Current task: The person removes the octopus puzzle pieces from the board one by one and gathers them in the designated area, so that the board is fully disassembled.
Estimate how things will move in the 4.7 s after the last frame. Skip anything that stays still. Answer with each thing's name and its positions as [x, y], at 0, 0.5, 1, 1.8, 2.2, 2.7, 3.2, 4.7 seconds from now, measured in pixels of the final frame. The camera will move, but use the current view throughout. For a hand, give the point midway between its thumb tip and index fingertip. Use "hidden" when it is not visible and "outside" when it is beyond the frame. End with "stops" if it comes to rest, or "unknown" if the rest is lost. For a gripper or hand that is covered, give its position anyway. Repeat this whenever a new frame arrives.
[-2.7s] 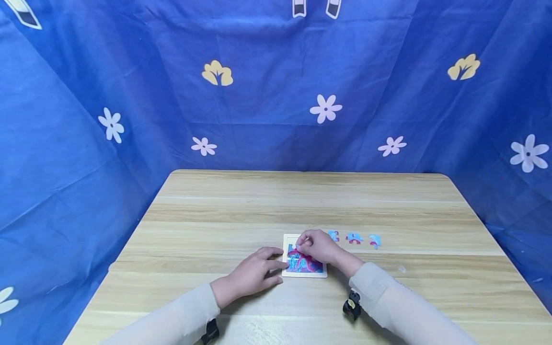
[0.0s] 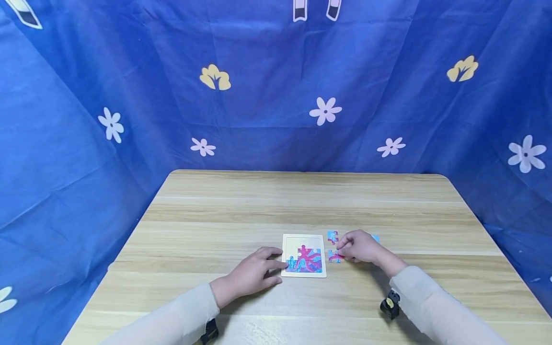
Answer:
pink octopus body puzzle piece: [304, 253] [304, 253] [304, 253] [305, 254] [306, 254] [306, 253] [310, 250] [350, 255]
right hand: [325, 253] [317, 247] [302, 244] [292, 249] [291, 250] [293, 249] [297, 245] [338, 249]

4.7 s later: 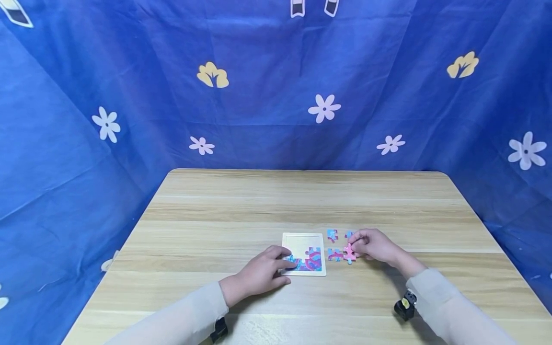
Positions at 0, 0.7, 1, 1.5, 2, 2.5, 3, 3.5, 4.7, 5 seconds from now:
blue puzzle piece with pink stripe: [314, 253] [314, 253] [314, 253] [314, 253] [314, 253] [314, 253] [315, 253] [314, 252] [336, 248] [343, 248]
right hand: [337, 247] [342, 249] [342, 249] [339, 248] [322, 245] [308, 249] [306, 252] [306, 251] [326, 243] [333, 245]

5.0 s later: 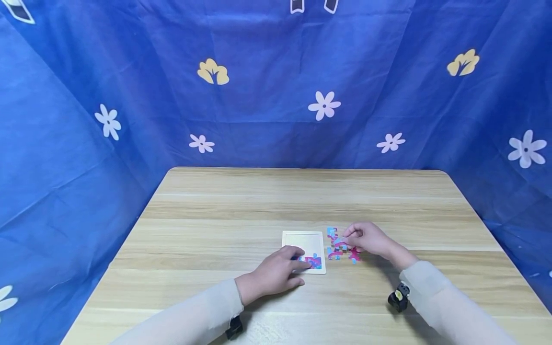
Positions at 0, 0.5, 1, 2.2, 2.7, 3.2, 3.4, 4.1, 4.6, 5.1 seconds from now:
blue puzzle piece with pink stripe: [340, 243] [353, 247] [369, 251] [377, 254] stops
right hand: [331, 241] [344, 244] [357, 249] [367, 250] [355, 243] [332, 241] [322, 243] [288, 250] [279, 257] [277, 259]

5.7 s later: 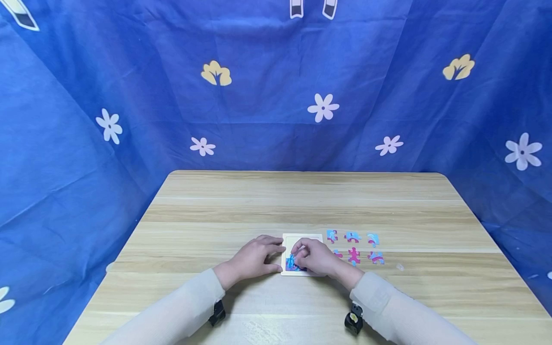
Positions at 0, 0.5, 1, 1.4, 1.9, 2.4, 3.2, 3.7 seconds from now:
turquoise and purple corner puzzle piece: [292, 264] [292, 263] [301, 260] [315, 264] [330, 273] [334, 277] stops
right hand: [280, 260] [281, 259] [290, 254] [305, 259] [318, 267] [323, 271] [312, 264] [296, 260]

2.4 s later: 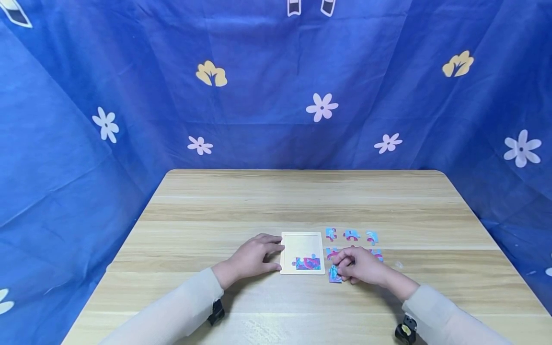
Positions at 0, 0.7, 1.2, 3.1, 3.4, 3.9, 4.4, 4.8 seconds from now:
turquoise and pink edge puzzle piece: [302, 264] [302, 264] [302, 264] [303, 260] [311, 255] [325, 256] [339, 266] [347, 273]
right hand: [323, 269] [312, 262] [296, 258] [293, 258] [302, 253] [314, 254] [328, 264] [336, 270]

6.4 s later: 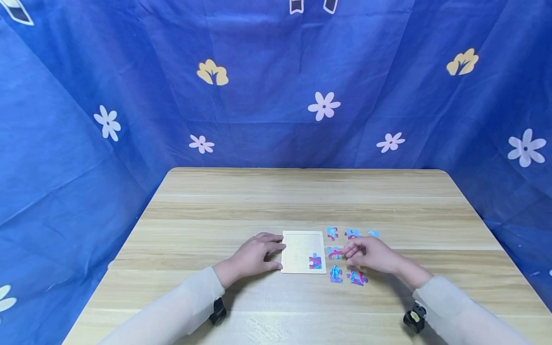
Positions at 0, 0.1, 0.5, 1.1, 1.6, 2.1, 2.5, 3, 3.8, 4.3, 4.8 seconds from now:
pink and blue corner puzzle piece: [315, 263] [315, 263] [315, 263] [315, 262] [314, 261] [315, 261] [320, 258] [337, 256] [365, 268] [378, 276] [381, 278]
right hand: [331, 260] [327, 258] [310, 255] [300, 255] [300, 254] [299, 259] [306, 253] [323, 251] [350, 263] [363, 271] [365, 274]

